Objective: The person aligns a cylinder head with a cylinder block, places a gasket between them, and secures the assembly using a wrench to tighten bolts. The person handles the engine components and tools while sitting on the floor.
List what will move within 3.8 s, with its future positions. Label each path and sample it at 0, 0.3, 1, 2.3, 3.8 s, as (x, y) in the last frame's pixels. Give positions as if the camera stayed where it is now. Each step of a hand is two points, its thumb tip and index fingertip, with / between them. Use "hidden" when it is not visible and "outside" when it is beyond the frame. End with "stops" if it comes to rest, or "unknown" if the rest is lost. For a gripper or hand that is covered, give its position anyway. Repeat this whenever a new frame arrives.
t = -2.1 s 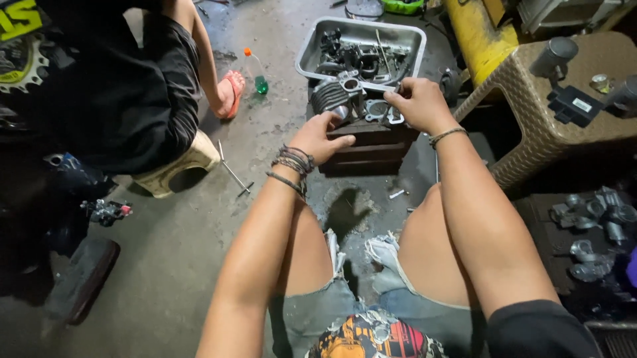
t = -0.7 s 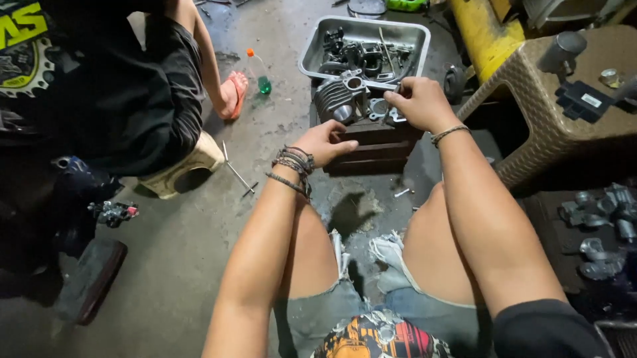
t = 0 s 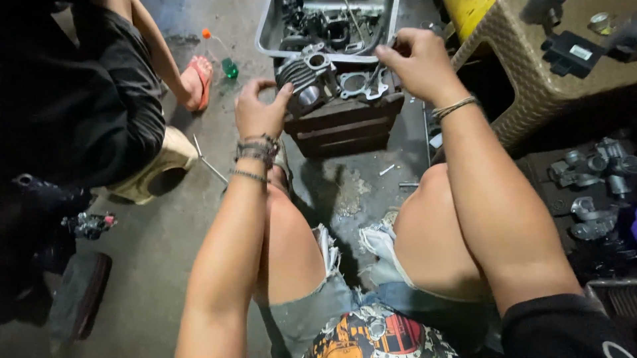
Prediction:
thin metal scraper tool: (380, 66) (386, 72) (374, 83) (326, 110) (327, 115)
left hand: (288, 85)/(277, 85) (311, 97)/(269, 60) (318, 90)/(291, 54) (311, 102)/(286, 71) (311, 109)/(289, 71)
right hand: (378, 48)/(402, 63) (383, 55)/(410, 70) (372, 76)/(374, 82) (336, 127)/(330, 119) (329, 125)/(327, 113)

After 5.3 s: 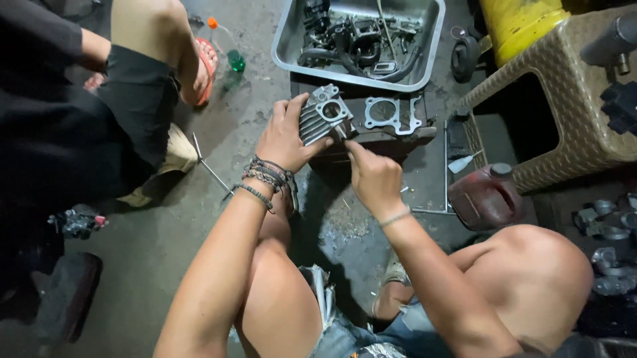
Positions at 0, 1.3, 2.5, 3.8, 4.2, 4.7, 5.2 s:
right hand: (351, 156)/(346, 145) (344, 147)/(342, 137) (343, 144)/(342, 136) (351, 144)/(351, 143) (350, 144)/(350, 145) (362, 161)/(359, 156) (355, 155)/(347, 145)

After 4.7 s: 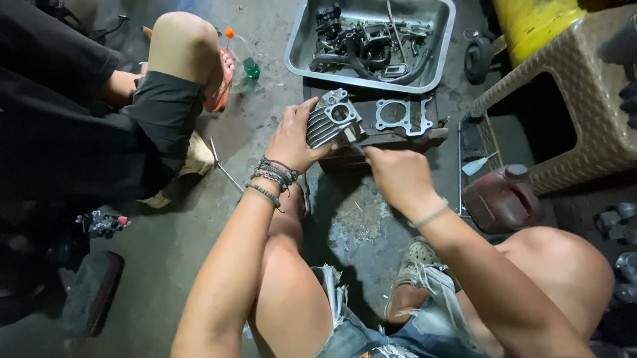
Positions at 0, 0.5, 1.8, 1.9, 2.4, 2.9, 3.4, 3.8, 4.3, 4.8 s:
thin metal scraper tool: (357, 148) (353, 142) (370, 160) (360, 152) (356, 144) (353, 143) (356, 145) (352, 138) stops
right hand: (371, 162)/(368, 157) (364, 157)/(357, 147) (389, 177)/(388, 169) (379, 167)/(372, 157) (371, 160)/(364, 149) (354, 157)/(353, 149) (360, 156)/(358, 150) (360, 152)/(357, 146) (358, 153)/(356, 146) (353, 153)/(354, 151)

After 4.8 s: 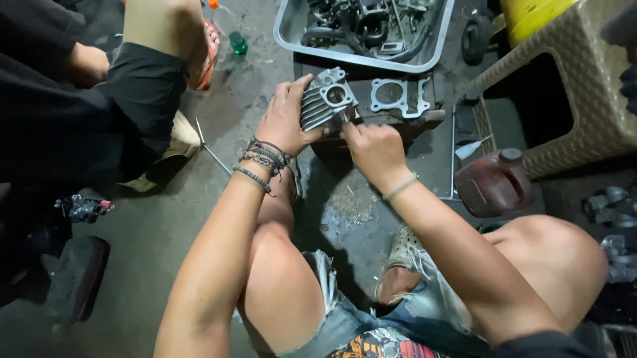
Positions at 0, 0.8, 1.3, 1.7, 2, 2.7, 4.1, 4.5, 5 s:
finned metal engine cylinder block: (326, 102) (324, 101) (323, 103) (325, 100) (322, 108) (313, 115) (337, 88) (330, 88) (328, 91)
thin metal scraper tool: (345, 120) (351, 128) (346, 128) (344, 168) (372, 157) (358, 128) (365, 146) (353, 145) (337, 135)
left hand: (327, 130)/(311, 77) (324, 132)/(311, 74) (314, 130)/(315, 73) (310, 128)/(314, 68) (295, 119)/(306, 68) (282, 114)/(281, 84) (329, 120)/(333, 54) (328, 113)/(309, 51) (325, 118)/(310, 65)
right hand: (348, 135)/(349, 133) (359, 145)/(357, 134) (348, 146)/(347, 136) (340, 169)/(341, 164) (384, 153)/(375, 149) (341, 159)/(352, 125) (368, 161)/(362, 152) (359, 154)/(352, 142) (341, 141)/(337, 136)

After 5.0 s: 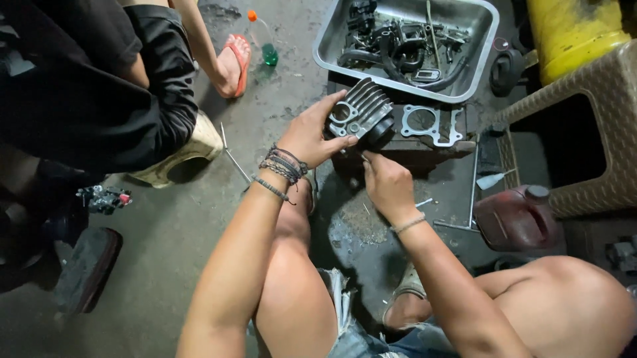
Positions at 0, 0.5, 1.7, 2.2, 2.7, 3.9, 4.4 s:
left hand: (355, 141)/(346, 88) (356, 142)/(346, 92) (353, 143)/(341, 92) (353, 142)/(340, 91) (353, 141)/(339, 93) (354, 141)/(333, 104) (352, 140)/(330, 103)
right hand: (366, 163)/(363, 157) (366, 160)/(365, 155) (368, 157)/(365, 165) (360, 152)/(359, 163) (364, 161)/(365, 173) (359, 155)/(357, 167) (357, 155)/(350, 166)

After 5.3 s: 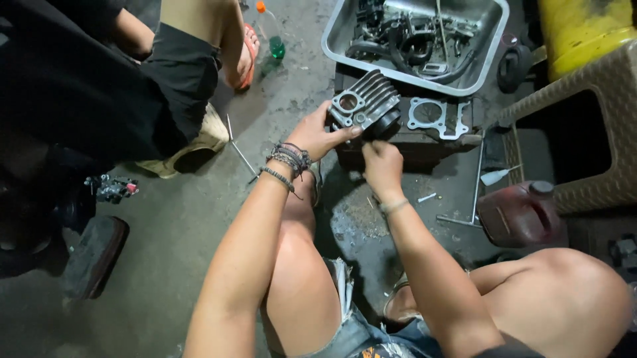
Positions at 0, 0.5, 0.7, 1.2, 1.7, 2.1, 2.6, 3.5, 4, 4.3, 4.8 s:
finned metal engine cylinder block: (366, 104) (366, 104) (365, 105) (364, 106) (366, 106) (366, 106) (369, 106) (349, 93) (354, 104) (358, 110) (359, 110)
thin metal scraper tool: (366, 142) (372, 154) (366, 143) (367, 152) (367, 147) (363, 142) (393, 181) (378, 171) (361, 161) (356, 163) (353, 162)
left hand: (361, 131)/(345, 107) (362, 130)/(346, 106) (359, 131)/(342, 106) (358, 133)/(342, 106) (359, 132)/(343, 107) (361, 131)/(344, 105) (377, 140)/(348, 77) (341, 116)/(317, 73) (349, 127)/(330, 84) (353, 135)/(338, 87) (358, 136)/(335, 90)
right hand: (370, 147)/(365, 155) (380, 159)/(378, 172) (368, 145)/(365, 159) (374, 151)/(372, 159) (373, 149)/(371, 161) (367, 145)/(365, 157) (405, 185)/(415, 204) (388, 183)/(388, 201) (367, 168)/(367, 184) (358, 169)/(359, 182) (353, 165)/(353, 179)

